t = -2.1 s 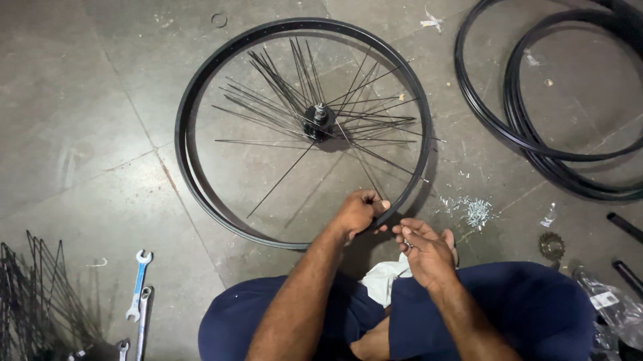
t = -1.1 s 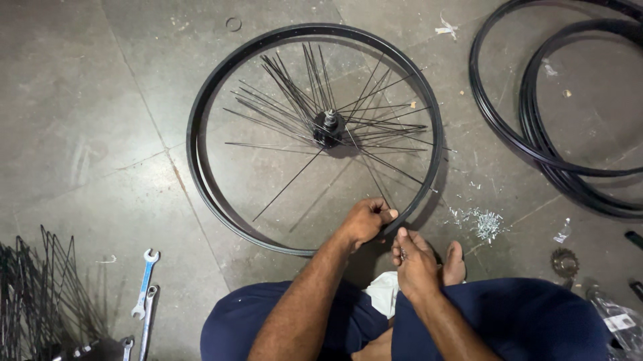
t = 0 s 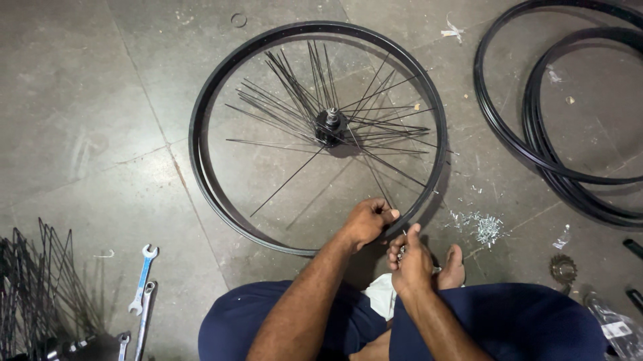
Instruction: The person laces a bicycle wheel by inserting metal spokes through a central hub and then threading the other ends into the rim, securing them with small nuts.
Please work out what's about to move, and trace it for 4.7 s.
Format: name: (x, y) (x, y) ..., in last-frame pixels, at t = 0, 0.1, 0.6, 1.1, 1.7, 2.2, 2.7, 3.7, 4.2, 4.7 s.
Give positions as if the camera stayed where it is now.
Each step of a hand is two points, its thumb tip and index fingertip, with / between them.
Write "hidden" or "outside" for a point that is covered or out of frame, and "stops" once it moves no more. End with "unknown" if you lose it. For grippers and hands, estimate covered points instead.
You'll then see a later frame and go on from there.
black bicycle wheel with hub and spokes: (325, 131) (325, 131) (332, 142) (330, 142) (314, 144) (313, 142) (322, 142) (309, 133) stops
handful of small silver spoke nuts: (401, 252) (401, 254) (412, 247) hidden hidden hidden hidden hidden hidden (442, 219)
left hand: (399, 212)/(391, 220) (398, 212)/(391, 220) (402, 214)/(399, 222) (341, 175)/(327, 155) (340, 179)/(342, 185) (287, 140)/(288, 136) (259, 170)/(253, 165) (388, 194)/(389, 201) (392, 191)/(394, 200) (396, 191)/(398, 203)
right hand: (417, 227)/(401, 242) (409, 228)/(401, 233) (423, 220)/(411, 230) (424, 194)/(425, 201) (408, 187)/(416, 198) (407, 189)/(416, 200) (404, 193)/(410, 198) (423, 164)/(420, 169) (427, 159)/(421, 167) (444, 211)/(439, 203)

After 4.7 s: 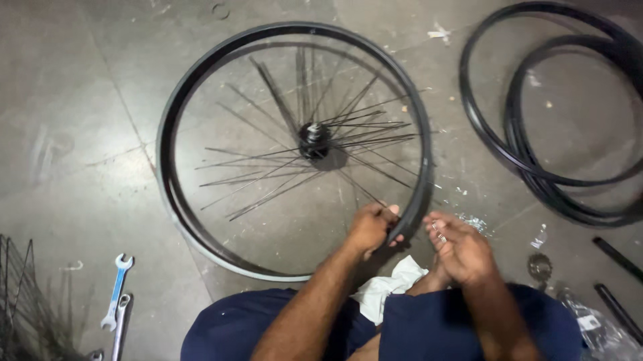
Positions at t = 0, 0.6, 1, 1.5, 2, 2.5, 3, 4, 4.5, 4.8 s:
black bicycle wheel with hub and spokes: (308, 144) (308, 148) (311, 147) (312, 145) (308, 146) (311, 145) (307, 148) (313, 138) (317, 137) (319, 137)
handful of small silver spoke nuts: (439, 234) (427, 246) (424, 246) (419, 246) (418, 241) (418, 240) (416, 237) hidden hidden hidden
left hand: (395, 206)/(397, 218) (396, 204)/(396, 214) (397, 204)/(399, 214) (398, 203)/(399, 214) (395, 202)/(395, 214) (396, 204)/(397, 215) (393, 202)/(394, 216) (397, 215)/(389, 218) (400, 218)/(393, 218) (403, 218)/(395, 218)
right hand: (442, 225)/(435, 217) (421, 232)/(418, 225) (420, 231)/(417, 225) (421, 224)/(412, 227) (420, 220)/(410, 232) (422, 220)/(411, 233) (425, 209)/(410, 226) (440, 180)/(433, 184) (444, 178)/(432, 186) (445, 177)/(433, 185)

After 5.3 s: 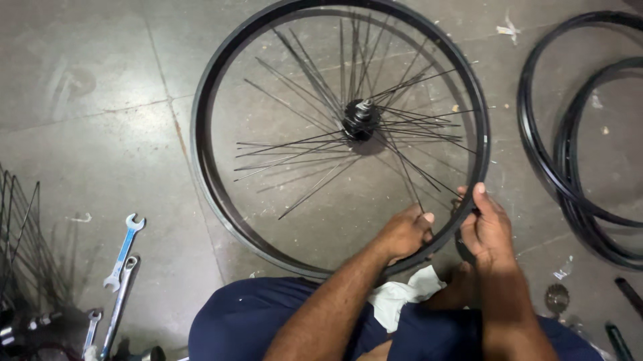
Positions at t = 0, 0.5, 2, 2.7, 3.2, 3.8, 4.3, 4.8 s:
handful of small silver spoke nuts: hidden (448, 268) (433, 261) (430, 256) (430, 260) (429, 259) stops
right hand: (481, 188)/(464, 192) (449, 254)/(447, 245) (438, 239)/(424, 239) (437, 237)/(427, 242) (436, 241)/(427, 243) (435, 242)/(423, 242) (438, 244)/(428, 232) (436, 242)/(430, 234)

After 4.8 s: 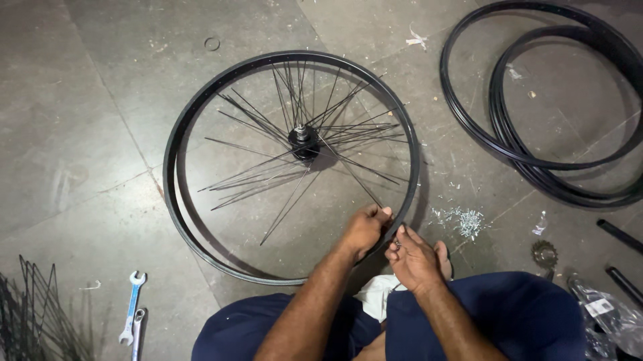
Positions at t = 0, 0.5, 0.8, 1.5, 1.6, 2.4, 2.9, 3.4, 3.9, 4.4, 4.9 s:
black bicycle wheel with hub and spokes: (299, 150) (298, 152) (298, 153) (305, 153) (308, 154) (289, 164) (288, 163) (283, 162) (264, 164) stops
handful of small silver spoke nuts: (396, 244) (402, 252) (414, 236) (417, 239) (416, 239) hidden hidden hidden hidden hidden hidden
left hand: (388, 209)/(390, 221) (389, 221)/(393, 223) (393, 224)/(395, 225) (407, 247)/(409, 227) (411, 248)/(411, 227) (385, 219)/(383, 215) (304, 197)/(281, 189) (316, 175)/(319, 162) (293, 173)/(281, 151) (236, 191)/(234, 190) (277, 182)/(278, 182)
right hand: (401, 229)/(394, 224) (401, 228)/(398, 228) (398, 230)/(401, 225) (421, 223)/(416, 221) (429, 217)/(416, 219) (397, 201)/(389, 209) (393, 199)/(386, 213) (388, 205)/(386, 217) (369, 205)/(369, 205) (362, 198)/(363, 202) (363, 203)/(371, 216)

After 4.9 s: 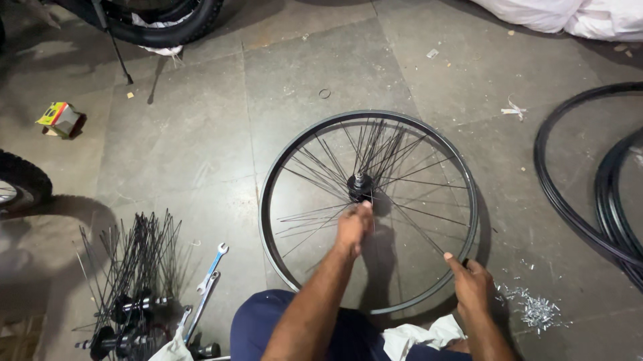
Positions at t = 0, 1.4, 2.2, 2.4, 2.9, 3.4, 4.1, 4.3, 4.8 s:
handful of small silver spoke nuts: hidden hidden (490, 289) (493, 299) (495, 305) (488, 312) (472, 300) (470, 301) (466, 292)
left hand: (369, 212)/(370, 212) (369, 258)/(372, 264) (433, 251)/(434, 261) (443, 253)/(446, 264) (449, 254)/(450, 264) (449, 253)/(449, 265) stops
right hand: (448, 256)/(455, 273) (448, 249)/(451, 260) (492, 279)/(490, 272) (493, 284)/(491, 277) (492, 288)/(490, 280) (483, 289)/(479, 284) (465, 278)/(462, 274) (464, 275)/(460, 276) (473, 269)/(461, 280)

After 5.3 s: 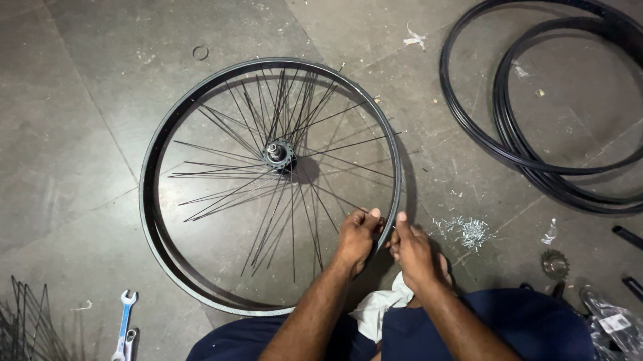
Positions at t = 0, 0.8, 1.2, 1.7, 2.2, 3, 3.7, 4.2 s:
black bicycle wheel with hub and spokes: (277, 164) (278, 165) (277, 162) (285, 158) (295, 160) stops
handful of small silver spoke nuts: hidden hidden (398, 239) (413, 223) (431, 199) (435, 196) (450, 242) (446, 250)
left hand: (377, 210)/(380, 221) (377, 208)/(381, 219) (370, 206)/(377, 219) (364, 206)/(348, 193) (394, 217)/(396, 227) (398, 205)/(405, 213) stops
right hand: (403, 218)/(393, 236) (402, 219)/(395, 235) (404, 219)/(394, 224) (413, 207)/(402, 211) (429, 176)/(418, 181) (433, 173)/(424, 180) (445, 221)/(443, 223) (437, 229)/(437, 228)

